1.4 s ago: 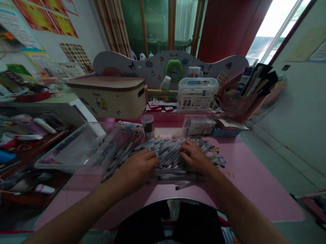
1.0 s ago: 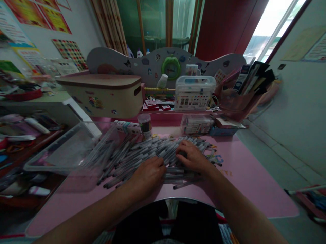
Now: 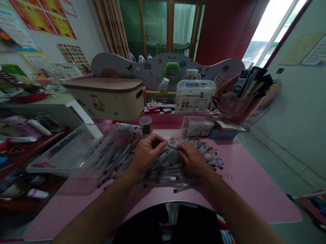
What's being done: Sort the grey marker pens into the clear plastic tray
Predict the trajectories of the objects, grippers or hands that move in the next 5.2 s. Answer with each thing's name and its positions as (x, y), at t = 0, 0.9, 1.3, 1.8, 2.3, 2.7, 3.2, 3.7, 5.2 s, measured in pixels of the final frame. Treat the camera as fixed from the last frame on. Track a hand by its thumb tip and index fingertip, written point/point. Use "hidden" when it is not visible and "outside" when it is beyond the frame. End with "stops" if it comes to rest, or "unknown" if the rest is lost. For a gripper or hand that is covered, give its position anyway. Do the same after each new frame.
grey marker pen: (172, 146) (167, 142) (167, 143) (167, 144) (163, 141) (163, 153) (167, 142) stops
left hand: (168, 144)/(166, 144) (168, 142)/(169, 143) (168, 144)/(170, 144) (169, 144)/(170, 144) (162, 137)/(162, 138) (169, 147)/(170, 143) (168, 145)/(168, 140) (164, 140)/(166, 142) (165, 141)/(166, 142)
right hand: (178, 152)/(175, 152) (173, 149)/(168, 147) (172, 148)/(170, 151) (173, 150)/(167, 147) (180, 144)/(176, 142) (181, 143)/(176, 143) (180, 140)/(182, 148) unknown

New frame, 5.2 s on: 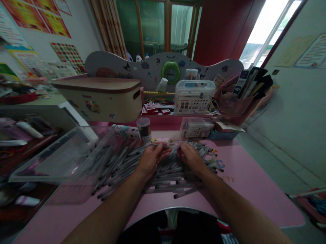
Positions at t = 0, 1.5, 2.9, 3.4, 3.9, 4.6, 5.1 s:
grey marker pen: (165, 145) (158, 150) hidden hidden hidden hidden hidden

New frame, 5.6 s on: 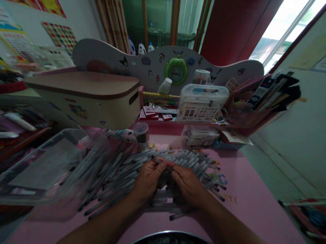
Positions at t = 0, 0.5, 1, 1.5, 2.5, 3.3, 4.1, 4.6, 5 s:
grey marker pen: (166, 165) (165, 162) (161, 159) (154, 181) (161, 161) (161, 162) (161, 160) (159, 159) (156, 159)
left hand: (166, 163)/(168, 165) (166, 159)/(170, 162) (160, 153)/(163, 156) (167, 169)/(169, 168) (162, 158)/(162, 160) (162, 158)/(163, 160) (162, 159)/(163, 160) (160, 156)/(161, 157) (158, 156)/(160, 158)
right hand: (171, 172)/(161, 165) (172, 170)/(163, 162) (174, 169)/(170, 161) (176, 166)/(171, 168) (177, 164)/(175, 168) (178, 166)/(175, 167) (175, 168)/(177, 165) (179, 165)/(182, 164) (175, 165)/(179, 173)

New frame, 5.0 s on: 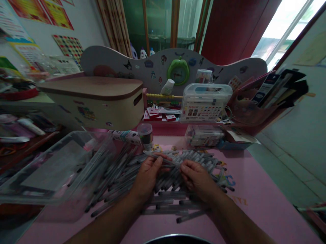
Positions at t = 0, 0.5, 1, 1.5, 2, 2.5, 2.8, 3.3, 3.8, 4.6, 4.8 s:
grey marker pen: (161, 159) (160, 165) (168, 175) (170, 182) (124, 146) (81, 153) hidden hidden hidden hidden hidden
grey marker pen: hidden hidden hidden hidden hidden hidden hidden hidden (173, 163) (171, 165) (162, 158)
left hand: (163, 156)/(165, 158) (169, 160)/(168, 158) (172, 167)/(176, 165) (172, 168)/(175, 166) (134, 161)/(134, 160) (83, 157)/(83, 156) (83, 157)/(92, 146) (165, 179)/(166, 179) (179, 166)/(181, 164) (173, 162)/(176, 167) (162, 153)/(165, 157)
right hand: (180, 165)/(184, 173) (180, 169)/(180, 175) (181, 171)/(174, 166) (174, 182)/(165, 163) (181, 166)/(178, 161) (176, 168)/(171, 163) (174, 169)/(170, 164) (178, 163)/(175, 162) (179, 176)/(175, 178) (174, 174)/(165, 167) (180, 168)/(175, 163)

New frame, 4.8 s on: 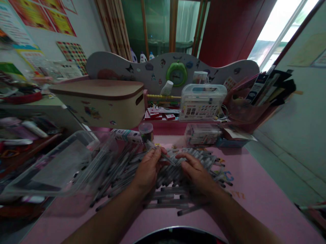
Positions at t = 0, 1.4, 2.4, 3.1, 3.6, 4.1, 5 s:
grey marker pen: (163, 155) (170, 157) (171, 158) (165, 158) (142, 154) (164, 171) (170, 175)
left hand: (163, 149)/(166, 154) (169, 153)/(171, 155) (168, 154)/(170, 157) (164, 153)/(167, 157) (146, 145)/(146, 146) (166, 160)/(167, 166) (172, 166)/(176, 165)

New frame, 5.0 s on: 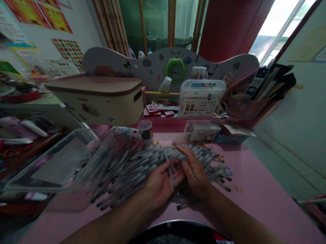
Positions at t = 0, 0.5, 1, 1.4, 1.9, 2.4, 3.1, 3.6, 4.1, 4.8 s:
grey marker pen: (170, 171) (100, 135) hidden hidden hidden hidden hidden hidden hidden hidden
grey marker pen: hidden hidden hidden hidden (178, 167) (174, 162) (164, 169) (163, 168) (167, 155) (168, 156)
left hand: (171, 162)/(175, 161) (111, 145)/(114, 145) (98, 148)/(102, 140) (149, 160)/(154, 149) (176, 156)/(179, 152) (174, 153)/(176, 159) (172, 154)/(172, 149) (171, 159)/(176, 159) (170, 152)/(172, 153) (169, 152)/(171, 153)
right hand: (183, 162)/(177, 149) (180, 163)/(176, 158) (177, 184)/(178, 185) (179, 179)/(179, 181) (177, 162)/(174, 166) (175, 160)/(175, 170) (182, 158)/(178, 155) (181, 154)/(185, 166) (181, 154)/(182, 161) (182, 154)/(183, 162)

